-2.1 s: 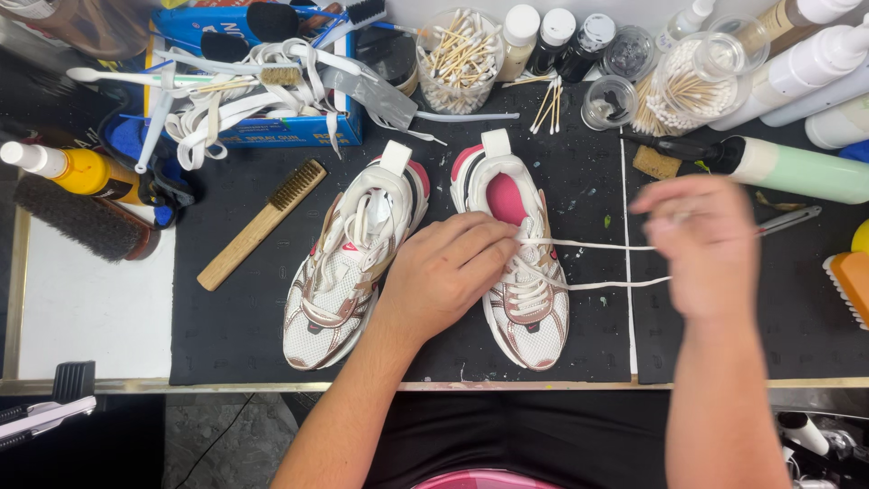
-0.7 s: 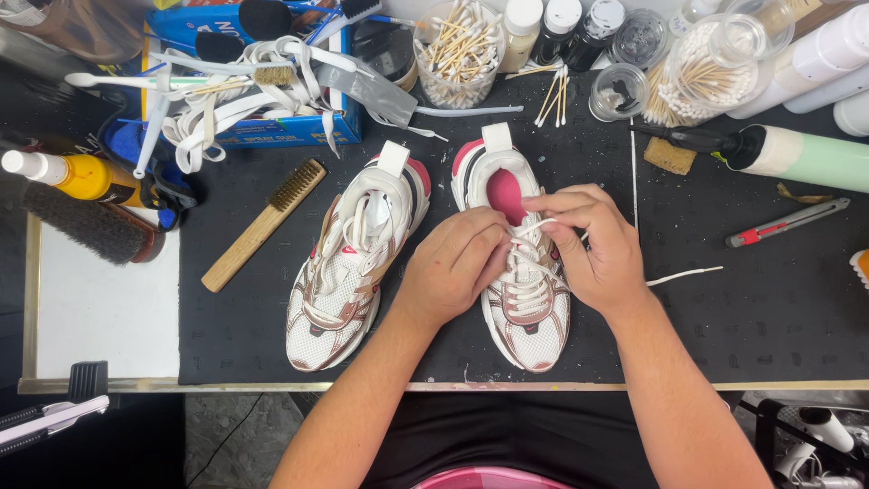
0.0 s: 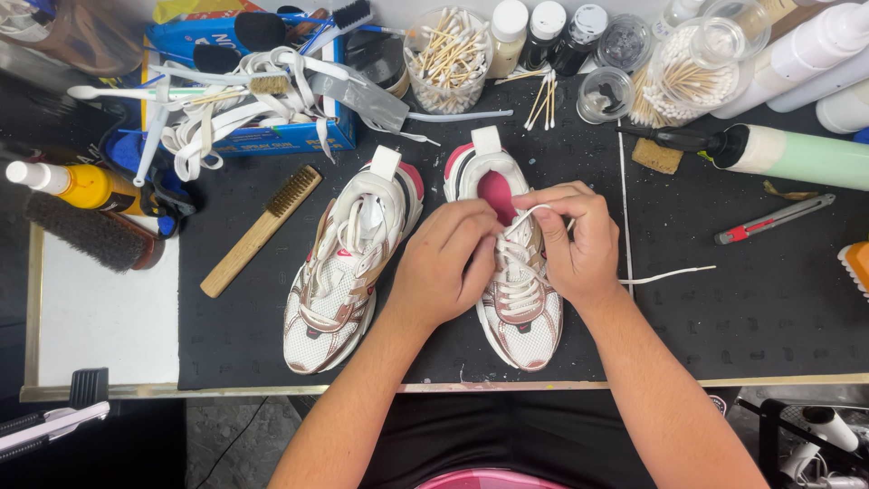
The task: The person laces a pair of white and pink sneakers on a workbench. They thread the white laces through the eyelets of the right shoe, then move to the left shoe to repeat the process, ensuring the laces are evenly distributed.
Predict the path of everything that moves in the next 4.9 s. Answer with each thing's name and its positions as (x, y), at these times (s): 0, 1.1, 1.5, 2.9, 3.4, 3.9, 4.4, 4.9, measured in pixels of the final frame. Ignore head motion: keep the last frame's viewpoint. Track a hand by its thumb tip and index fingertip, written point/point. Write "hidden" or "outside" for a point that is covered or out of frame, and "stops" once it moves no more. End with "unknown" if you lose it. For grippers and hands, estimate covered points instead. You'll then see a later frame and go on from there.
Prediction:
white shoelace: (520, 261) (522, 257) (520, 262) (530, 280) (532, 276) (531, 277) (525, 269) (520, 272)
left hand: (496, 243)/(496, 227) (533, 232)/(504, 239) (440, 172)/(443, 176) (511, 231)/(512, 223) (519, 234)/(517, 226) stops
right hand: (537, 207)/(552, 205) (545, 220)/(575, 200) (628, 277)/(632, 270) (659, 255)/(671, 260) (652, 261)/(667, 254) (597, 244)/(592, 236) (546, 238)/(545, 222) (542, 244)/(538, 234)

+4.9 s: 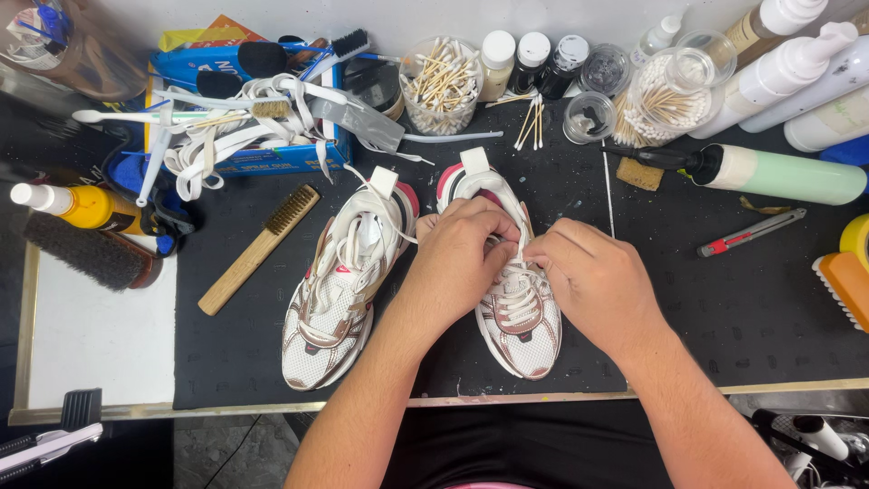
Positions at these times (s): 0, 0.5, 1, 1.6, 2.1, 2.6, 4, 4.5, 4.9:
white and pink sneaker: (505, 268) (506, 271) (504, 269) (502, 270) (497, 269) (506, 276) (527, 283) stops
white shoelace: (516, 284) (518, 283) (513, 273) (481, 245) (474, 239) (506, 286) (529, 294) (532, 291) (529, 284)
left hand: (515, 253)/(512, 243) (513, 257)/(511, 244) (480, 230)/(478, 228) (282, 147)/(279, 149) (291, 159)/(270, 136) (506, 243)/(504, 233) (516, 247)/(517, 229) (518, 250)/(515, 233) (520, 241)/(516, 226)
right hand: (537, 256)/(533, 247) (529, 250)/(519, 239) (532, 243)/(519, 236) (527, 241)/(516, 240) (526, 267)/(515, 252) (522, 260)/(527, 258) (531, 277)/(537, 267) (542, 258)/(536, 243) (557, 244)/(542, 238)

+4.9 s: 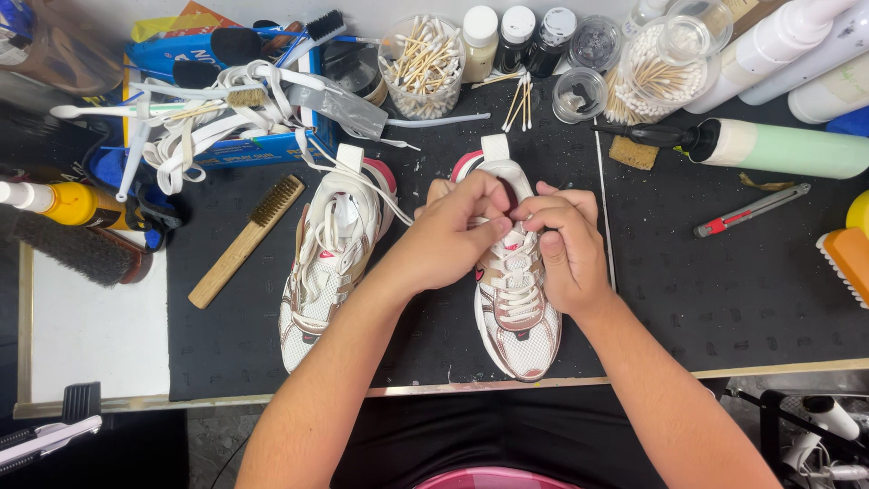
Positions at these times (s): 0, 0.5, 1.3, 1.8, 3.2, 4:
left hand: (505, 228)/(501, 212) (495, 233)/(488, 216) (491, 265)/(487, 249) (495, 263)/(492, 245) (502, 199)/(471, 188) (497, 254)/(490, 220)
right hand: (541, 229)/(527, 224) (524, 238)/(521, 232) (508, 268)/(512, 262) (512, 268)/(518, 259) (511, 279)/(520, 237) (523, 255)/(524, 239)

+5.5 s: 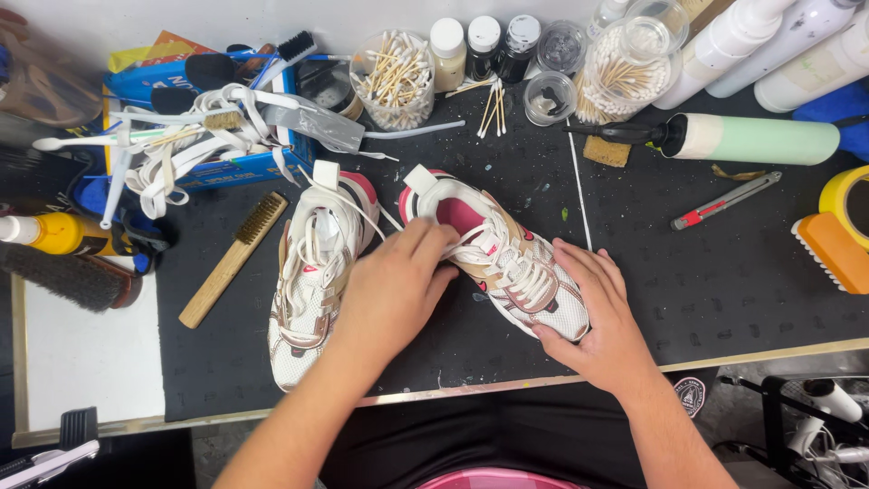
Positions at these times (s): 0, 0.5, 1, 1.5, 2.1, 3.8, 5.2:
white and pink sneaker: (500, 258) (499, 261) (505, 262) (504, 261) (498, 268) (496, 255) (535, 295)
white and pink sneaker: (316, 272) (316, 272) (316, 272) (316, 272) (316, 272) (491, 347) (637, 260)
white shoelace: (505, 261) (488, 255) (513, 262) (511, 261) (511, 272) (572, 281) (572, 281)
left hand: (454, 272)/(448, 239) (305, 293)/(316, 273) (465, 231)/(466, 222) (451, 211)/(457, 164) (440, 261)/(455, 237) (417, 306)/(438, 251) (527, 332)/(477, 252)
right hand: (536, 331)/(557, 252) (540, 332)/(558, 254) (537, 330)/(557, 253) (536, 331)/(559, 254) (547, 333)/(553, 252) (478, 392)/(436, 363) (619, 345)/(631, 302)

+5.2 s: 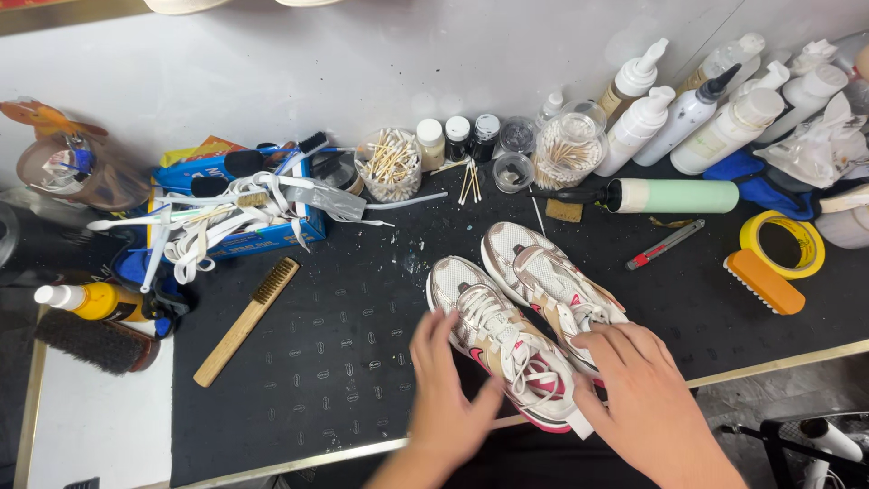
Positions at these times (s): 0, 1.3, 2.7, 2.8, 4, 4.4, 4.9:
white and pink sneaker: (502, 342) (546, 335) (487, 331) (513, 322) (478, 305) stops
white and pink sneaker: (554, 292) (590, 276) (399, 335) (391, 337) (389, 323) stops
white shoelace: (577, 302) (577, 302) (577, 302) (577, 302) (310, 330) (386, 345) (396, 347)
left hand: (500, 378)/(450, 309) (450, 320)/(446, 264) (413, 362)/(362, 329) (406, 356)/(369, 321) (114, 250)/(144, 240) (338, 298)/(344, 287) (293, 332)/(299, 322)
right hand: (578, 379)/(581, 339) (607, 377)/(624, 338) (499, 370)/(530, 291) (527, 362)/(561, 283) (441, 383)/(443, 378) (463, 352)/(453, 345) (568, 253)/(566, 239)

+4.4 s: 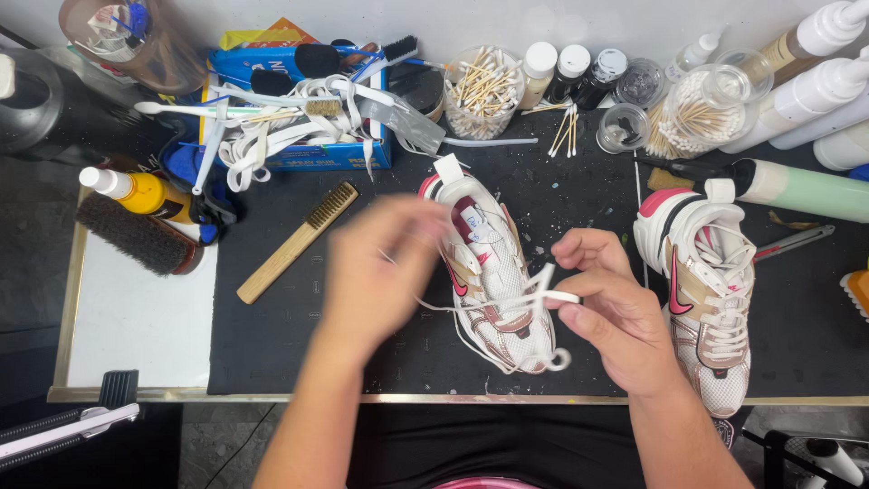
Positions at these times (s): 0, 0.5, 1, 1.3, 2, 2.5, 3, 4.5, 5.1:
white and pink sneaker: (489, 269) (489, 269) (489, 269) (481, 268) (482, 264) (475, 261) (482, 262) (476, 257) (477, 255)
white shoelace: (502, 302) (508, 303) (495, 296) (479, 297) (449, 286) (431, 311) (465, 305) stops
left hand: (433, 228)/(441, 216) (369, 253)/(376, 242) (288, 310)/(258, 261) (478, 317)/(447, 270) (394, 259)/(401, 237) (388, 254)/(386, 250) (456, 303)/(448, 294) (464, 310)/(453, 306) (459, 309)/(445, 312)
right hand: (567, 321)/(556, 310) (742, 237)/(743, 218) (602, 271)/(618, 223) (506, 306)/(516, 254) (484, 313)/(486, 270) (488, 344)/(484, 322) (495, 324)/(497, 317) (482, 310)/(474, 300) (476, 311)/(473, 303)

